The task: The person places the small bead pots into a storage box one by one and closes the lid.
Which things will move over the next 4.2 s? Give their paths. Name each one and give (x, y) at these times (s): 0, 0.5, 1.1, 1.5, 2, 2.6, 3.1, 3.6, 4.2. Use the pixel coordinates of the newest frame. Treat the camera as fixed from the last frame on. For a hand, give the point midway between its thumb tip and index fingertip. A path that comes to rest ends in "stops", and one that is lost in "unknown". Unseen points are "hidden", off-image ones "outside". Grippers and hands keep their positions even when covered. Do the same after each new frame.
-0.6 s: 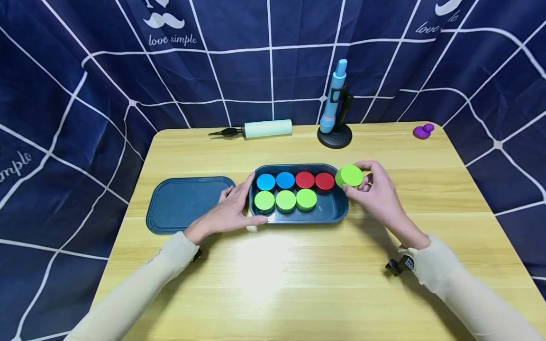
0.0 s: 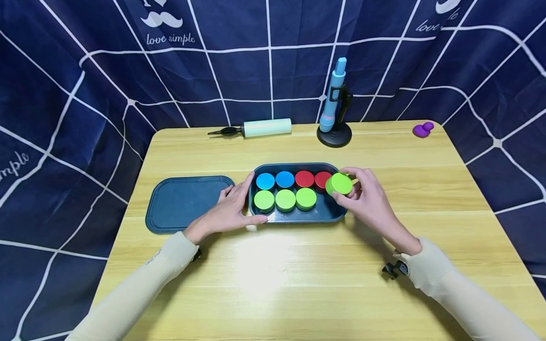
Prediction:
green-lidded bead pot: (340, 185) (334, 192) (328, 197) stops
right hand: (345, 183) (339, 192) (338, 203) (338, 207) (337, 209) (337, 203) (338, 197) (339, 193) (339, 192)

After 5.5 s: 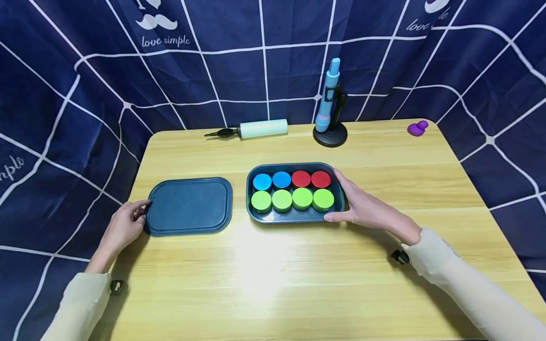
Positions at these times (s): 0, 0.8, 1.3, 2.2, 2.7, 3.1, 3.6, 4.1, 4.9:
dark blue storage box lid: (188, 206) (186, 203) (188, 202) (194, 188) (224, 181) (244, 179) (258, 179) (279, 175) (295, 159)
left hand: (150, 211) (153, 200) (150, 195) (152, 183) (184, 175) (204, 171) (219, 169) (235, 165) (251, 167)
right hand: (335, 190) (335, 190) (338, 190) (320, 170) (304, 166) (303, 165) (313, 164) (334, 160) (356, 157)

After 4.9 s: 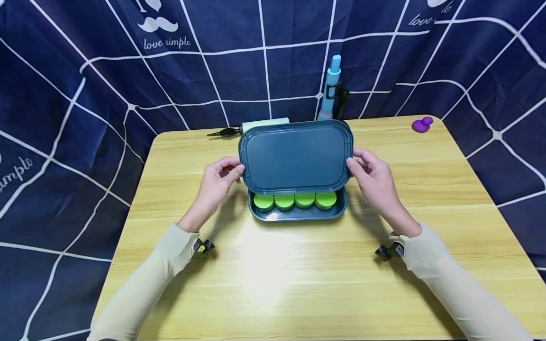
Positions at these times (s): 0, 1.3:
dark blue storage box lid: (295, 157) (295, 185)
left hand: (252, 166) (260, 181)
right hand: (356, 155) (343, 175)

